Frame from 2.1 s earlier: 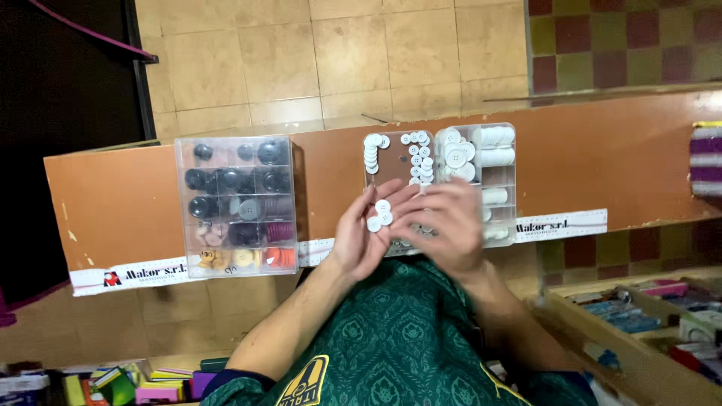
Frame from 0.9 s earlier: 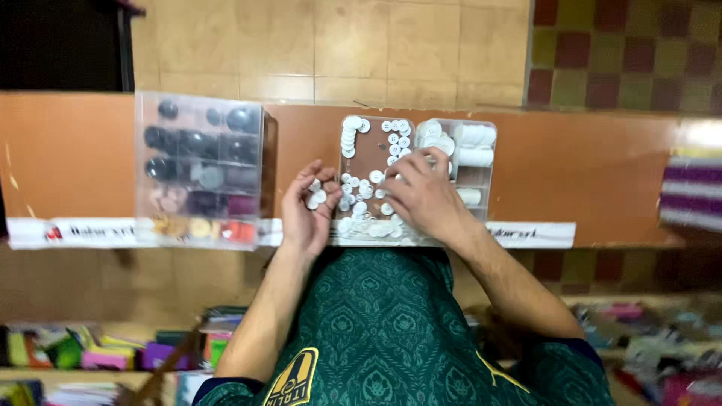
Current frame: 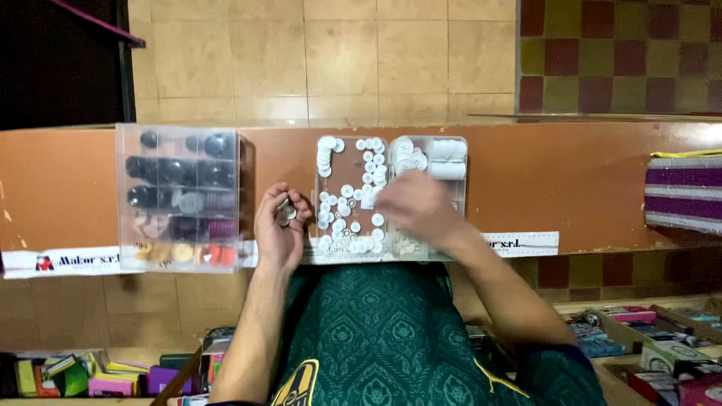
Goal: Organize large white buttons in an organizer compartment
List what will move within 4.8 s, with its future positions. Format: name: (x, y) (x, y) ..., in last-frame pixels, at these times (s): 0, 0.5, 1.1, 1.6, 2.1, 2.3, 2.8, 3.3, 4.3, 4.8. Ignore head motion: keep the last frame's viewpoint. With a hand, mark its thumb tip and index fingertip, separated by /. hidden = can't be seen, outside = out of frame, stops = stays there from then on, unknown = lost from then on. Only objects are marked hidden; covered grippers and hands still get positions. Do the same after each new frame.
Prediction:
right hand: (375, 204)/(375, 206) (451, 141)/(447, 135) (449, 146)/(445, 143) (447, 149)/(439, 144) (450, 147)/(440, 142) (447, 142)/(440, 138) (449, 140)/(447, 141) (447, 144)/(435, 135) (452, 145)/(440, 141) (457, 158)/(452, 137)

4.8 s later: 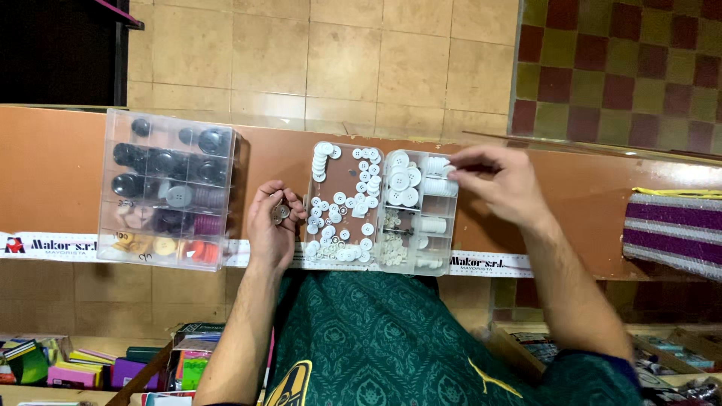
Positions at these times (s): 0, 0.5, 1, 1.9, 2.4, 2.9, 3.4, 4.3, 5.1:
handful of white buttons: (280, 212) (277, 208) (277, 210) (279, 217) (273, 211) (275, 218) (287, 216) (294, 218) (291, 222)
large white button: (450, 170) (417, 202) (354, 205) hidden hidden hidden hidden hidden hidden
left hand: (278, 191)/(279, 184) (273, 199)/(275, 180) (266, 195)/(283, 177) (264, 196)/(290, 182) (269, 193)/(283, 176) (272, 200)/(282, 186) (279, 199)/(296, 182) (288, 200)/(310, 182) (289, 203)/(308, 191)
right hand: (455, 176)/(452, 155) (414, 209)/(418, 194) (356, 209)/(350, 202) (276, 224)/(279, 216) (332, 209)/(332, 195) (328, 221)/(326, 215) (308, 204)/(308, 207) (343, 204)/(339, 203) (309, 187)/(312, 178)

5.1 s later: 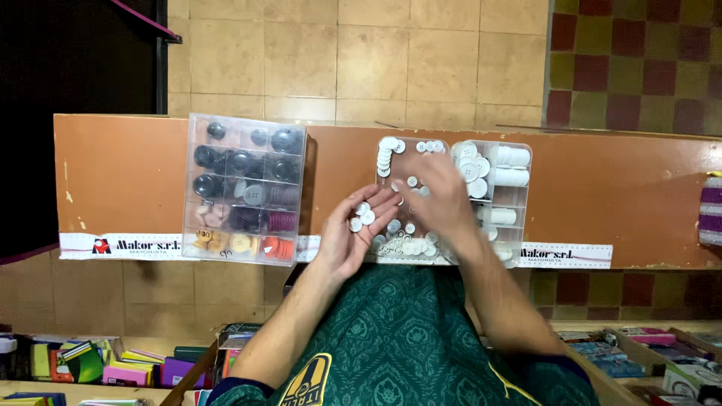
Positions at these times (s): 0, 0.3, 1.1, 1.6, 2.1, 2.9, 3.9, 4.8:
handful of white buttons: (362, 217) (345, 214) (341, 207) (352, 203) (359, 202) (349, 202) (353, 204) (357, 213)
left hand: (360, 198)/(376, 186) (342, 197)/(359, 185) (337, 189)/(350, 180) (343, 178)/(368, 165) (349, 170)/(368, 175) (338, 175)/(357, 170) (351, 183)/(363, 173) (354, 192)/(365, 182)
right hand: (387, 181)/(391, 172) (382, 180)/(383, 147) (391, 159)/(388, 153) (348, 209)/(344, 202) (412, 183)/(409, 171) (393, 191)/(391, 185) (426, 210)/(418, 186) (404, 224)/(415, 211)

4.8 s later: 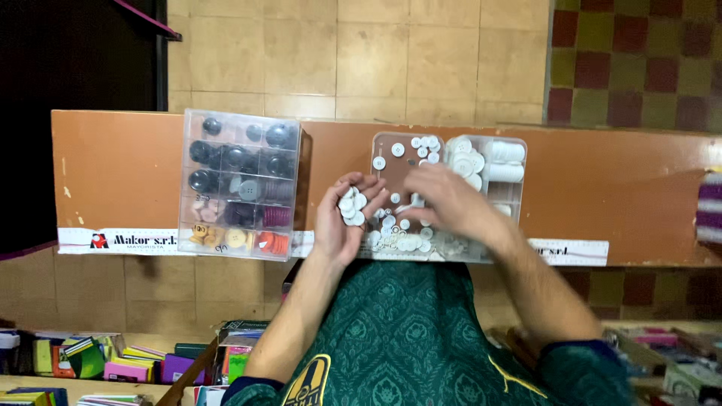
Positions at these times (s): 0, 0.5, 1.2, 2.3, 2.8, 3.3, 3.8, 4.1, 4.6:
handful of white buttons: (352, 206) (390, 219) (445, 202) (340, 208) (354, 206) (362, 202) (351, 201) (355, 200) (358, 197)
left hand: (349, 185)/(360, 175) (388, 192)/(398, 191) (448, 175)/(456, 174) (334, 184)/(344, 180) (350, 182)/(363, 178) (359, 177)/(372, 176) (342, 176)/(354, 172) (345, 176)/(357, 174) (348, 175)/(361, 171)
right hand: (398, 217)/(409, 204) (400, 215)/(408, 208) (518, 219)/(523, 211) (413, 248)/(417, 237) (403, 234)/(397, 228) (405, 201)/(408, 192) (398, 222)/(407, 212) (396, 226)/(402, 218) (364, 214)/(371, 215)

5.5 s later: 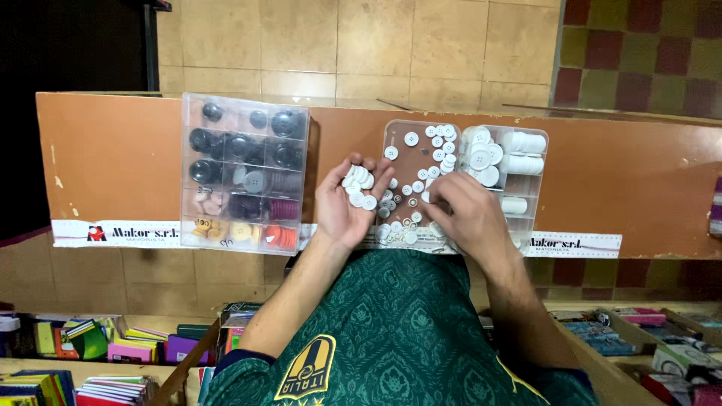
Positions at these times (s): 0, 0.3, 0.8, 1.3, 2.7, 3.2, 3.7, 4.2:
handful of white buttons: (359, 186) (361, 186) (366, 188) (368, 187) (357, 198) (359, 201) (365, 201) (364, 195)
large white button: (426, 196) (416, 203) (377, 203) (375, 201) hidden hidden hidden hidden
left hand: (347, 162)/(358, 157) (349, 162)/(360, 157) (355, 163)/(366, 159) (360, 163)/(371, 158) (352, 171)/(364, 169) (348, 175)/(364, 166) (354, 177)/(368, 168) (353, 169)/(366, 162)
right hand: (425, 200)/(434, 202) (415, 210)/(431, 209) (368, 214)/(384, 210) (373, 210)/(377, 206) (409, 144)/(410, 131) (389, 208)/(387, 206) (375, 224)/(382, 225) (435, 231)/(436, 223)

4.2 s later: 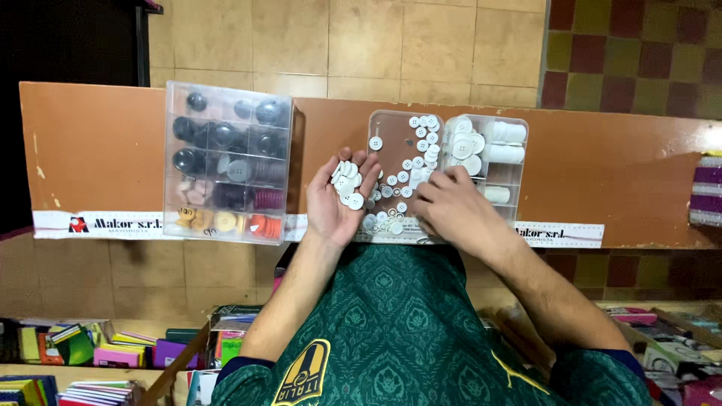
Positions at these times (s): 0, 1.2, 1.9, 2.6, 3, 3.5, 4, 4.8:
handful of white buttons: (347, 184) (352, 177) (359, 176) (339, 196) (344, 204) (327, 196) (328, 195) (331, 202)
large white button: hidden (403, 203) (368, 189) hidden hidden hidden hidden hidden
left hand: (336, 158)/(349, 151) (347, 149)/(360, 145) (351, 151)/(363, 148) (328, 171)/(338, 165) (333, 178)/(343, 173) (314, 171)/(324, 167) (320, 169)/(331, 167) (328, 175)/(338, 174)
right hand: (419, 220)/(419, 212) (404, 205)/(403, 190) (362, 195)/(365, 178) (398, 231)/(399, 225) (356, 219)/(355, 213) (377, 216)/(382, 211) (387, 206)/(388, 200) (427, 158)/(439, 153)

